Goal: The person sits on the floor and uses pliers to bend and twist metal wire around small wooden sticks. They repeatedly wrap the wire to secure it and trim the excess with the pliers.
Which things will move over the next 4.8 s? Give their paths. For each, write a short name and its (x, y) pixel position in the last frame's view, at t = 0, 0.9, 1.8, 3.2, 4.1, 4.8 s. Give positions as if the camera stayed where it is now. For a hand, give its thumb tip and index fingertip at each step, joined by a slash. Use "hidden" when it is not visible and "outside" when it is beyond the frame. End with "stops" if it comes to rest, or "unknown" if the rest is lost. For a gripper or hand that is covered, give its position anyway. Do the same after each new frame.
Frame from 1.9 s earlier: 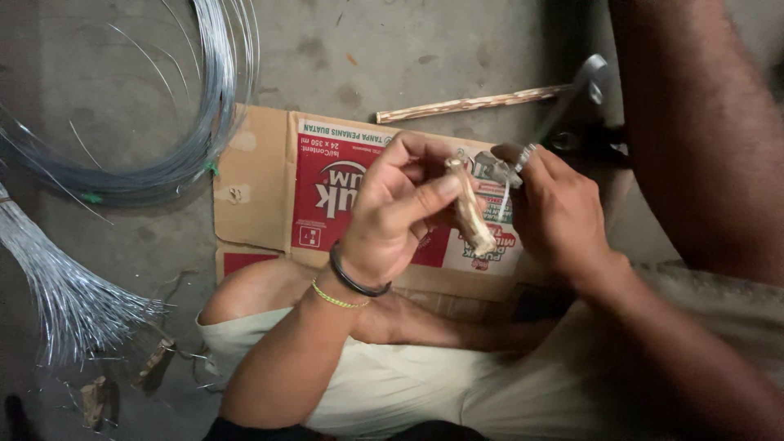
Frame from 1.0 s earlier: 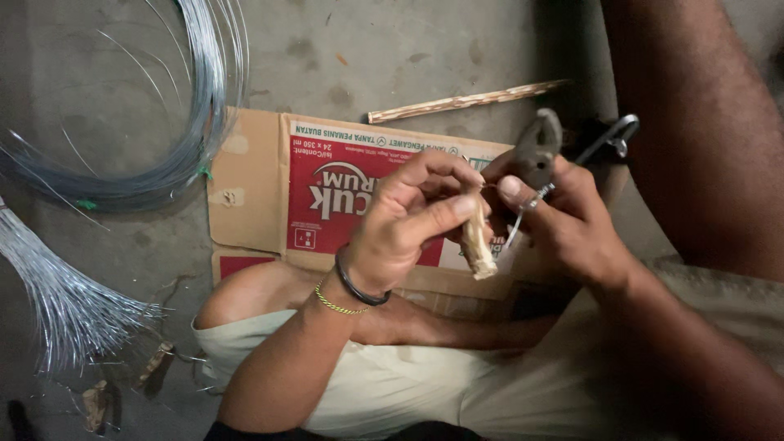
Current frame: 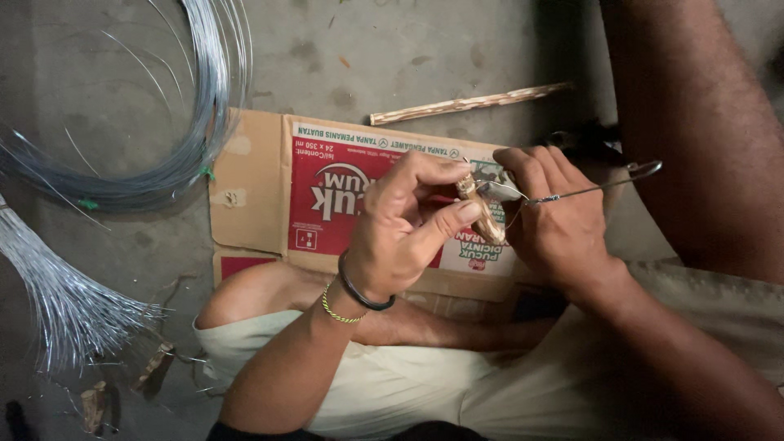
short wooden stick with wire hook: (481, 211) (477, 210) (449, 240) (450, 211) (491, 226) (452, 230)
left hand: (471, 209)/(462, 181) (470, 203)/(455, 171) (446, 208)/(471, 175) (433, 180)/(451, 165) (468, 211)/(453, 180) (443, 197)/(467, 185)
right hand: (503, 196)/(504, 158) (487, 198)/(495, 167) (520, 169)/(521, 150) (528, 183)/(509, 142) (483, 198)/(508, 163) (525, 194)/(507, 145)

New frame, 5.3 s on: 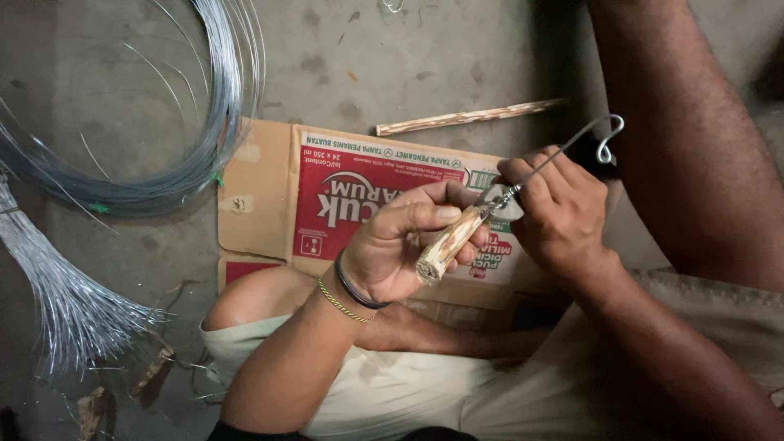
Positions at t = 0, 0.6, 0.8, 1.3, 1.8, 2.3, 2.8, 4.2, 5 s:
short wooden stick with wire hook: (450, 244) (479, 220) (453, 223) (450, 237) (483, 213) (450, 226) (451, 234) (476, 208) (457, 202)
gray metal pliers: (505, 203) (498, 190) (505, 191) (504, 204) (497, 192) (500, 195) (500, 200) (488, 188) (506, 207)
left hand: (446, 208)/(475, 202) (460, 198)/(446, 177) (439, 192)/(458, 182) (443, 200)/(468, 198) (476, 209)/(455, 189) (438, 195)/(456, 183) (441, 202)/(459, 189) (465, 213)/(448, 190) (440, 176)/(479, 197)
right hand: (502, 186)/(507, 168) (490, 210)/(501, 165) (523, 198)/(506, 160) (516, 203)/(505, 173) (492, 203)/(505, 176) (520, 202)/(497, 165) (508, 193)/(502, 175) (484, 195)/(494, 174) (519, 166)/(506, 159)

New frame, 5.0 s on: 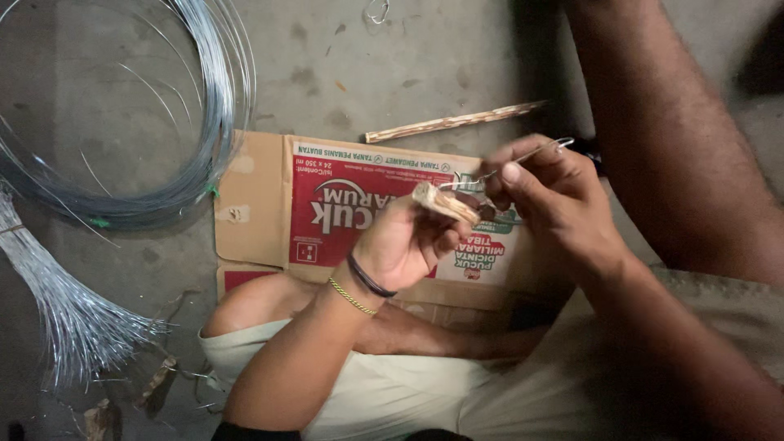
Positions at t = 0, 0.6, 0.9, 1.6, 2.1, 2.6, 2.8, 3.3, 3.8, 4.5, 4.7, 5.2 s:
short wooden stick with wire hook: (446, 205) (459, 208) (462, 211) (462, 241) (454, 219) (449, 222) (444, 224) (456, 213) (468, 212) (453, 211) (446, 214) (438, 210)
left hand: (429, 180)/(468, 199) (483, 223)/(480, 232) (491, 222)/(490, 227) (467, 196)/(464, 180) (426, 171)/(423, 178) (426, 172)/(425, 178) (438, 178)/(434, 180) (440, 183)/(442, 170) (448, 183)/(447, 179) (421, 162)/(441, 158) (432, 172)/(439, 170) (428, 166)/(421, 171)
right hand: (503, 167)/(491, 161) (518, 164)/(519, 171) (515, 163)/(516, 168) (474, 220)/(472, 223) (469, 216)/(475, 193) (467, 217)/(472, 202) (466, 208)/(471, 202) (459, 205)/(473, 176) (467, 209)/(484, 163) (451, 216)/(479, 166) (444, 220)/(472, 166) (441, 207)/(443, 197)

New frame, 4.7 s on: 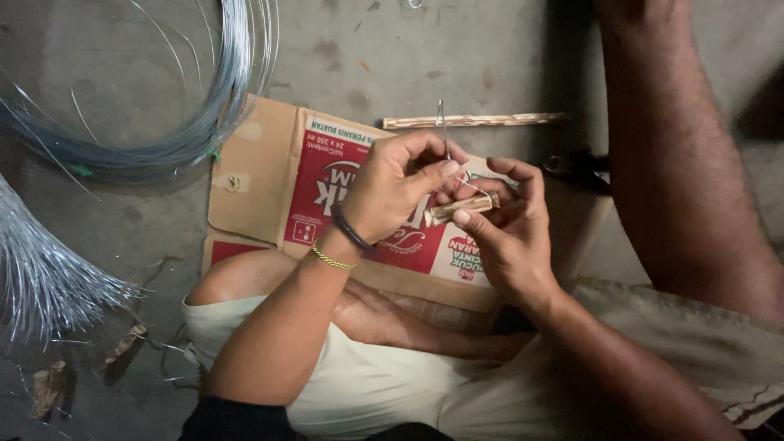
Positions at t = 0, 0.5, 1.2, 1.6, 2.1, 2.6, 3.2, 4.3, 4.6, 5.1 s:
short wooden stick with wire hook: (462, 208) (452, 204) (439, 223) (458, 273) (456, 302) (474, 303) (454, 239) (442, 221) (446, 253) (455, 253)
left hand: (455, 164)/(461, 164) (449, 158)/(441, 163) (433, 203)/(428, 187) (444, 257)/(447, 246) (441, 290)/(453, 284) (468, 288)/(462, 267) (424, 168)/(424, 135) (437, 185)/(452, 190) (471, 222)/(482, 226) (473, 222)/(483, 225)
right hand: (459, 214)/(493, 163) (455, 201)/(458, 192) (460, 203)/(453, 192) (458, 232)/(465, 232) (494, 232)/(490, 232) (527, 224)/(506, 211) (471, 245)/(470, 236) (477, 223)/(464, 218) (508, 182)/(491, 179) (503, 177)/(496, 195)

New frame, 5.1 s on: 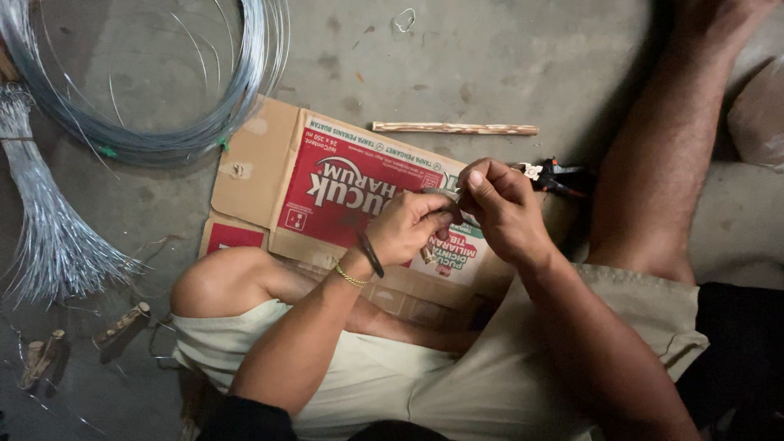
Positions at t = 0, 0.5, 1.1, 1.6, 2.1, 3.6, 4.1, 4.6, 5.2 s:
short wooden stick with wire hook: (432, 241) (432, 242) (417, 214) (419, 209) (440, 198) (443, 181) (442, 186) (443, 191) (446, 183)
left hand: (449, 215)/(457, 220) (452, 218)/(455, 222) (423, 170)/(431, 174) (409, 163)/(421, 156) (435, 203)/(425, 192) (425, 190)/(415, 173) (425, 192)/(416, 175) (424, 195)/(417, 179) (428, 189)/(413, 170)
right hand: (475, 173)/(469, 190) (476, 172)/(467, 189) (436, 206)/(439, 194) (433, 208)/(442, 191) (464, 173)/(457, 182) (475, 186)/(481, 165) (466, 196)/(474, 181) (467, 201)/(475, 189) (473, 190)/(488, 168)

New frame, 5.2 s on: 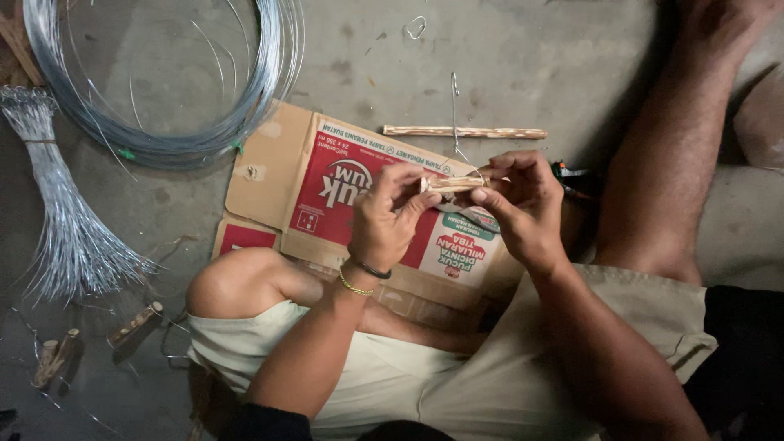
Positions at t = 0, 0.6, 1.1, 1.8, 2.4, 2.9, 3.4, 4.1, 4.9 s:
short wooden stick with wire hook: (454, 184) (402, 204) (393, 211) (394, 215) (392, 180) (394, 169) (394, 169) hidden hidden
gray metal pliers: (466, 209) (459, 221) (453, 230) (462, 308) (462, 308) (462, 308) hidden hidden hidden
long wooden stick: (464, 131) (464, 131) (464, 131) (464, 131) (498, 98) (402, 240) (400, 252) (392, 245) (392, 245)
single thin wire strand: hidden hidden hidden hidden hidden hidden outside (58, 181) outside
left hand: (436, 190)/(421, 172) (385, 207)/(376, 194) (380, 218)/(379, 194) (383, 215)/(388, 201) (386, 183)/(389, 163) (274, 114)/(265, 105) outside outside outside
right hand: (481, 192)/(496, 170) (423, 209)/(422, 191) (470, 232)/(473, 198) (494, 247)/(499, 226) (542, 154)/(541, 142) (456, 229)/(445, 220) (444, 235)/(439, 217) (333, 184)/(322, 129) (202, 154)/(182, 143)

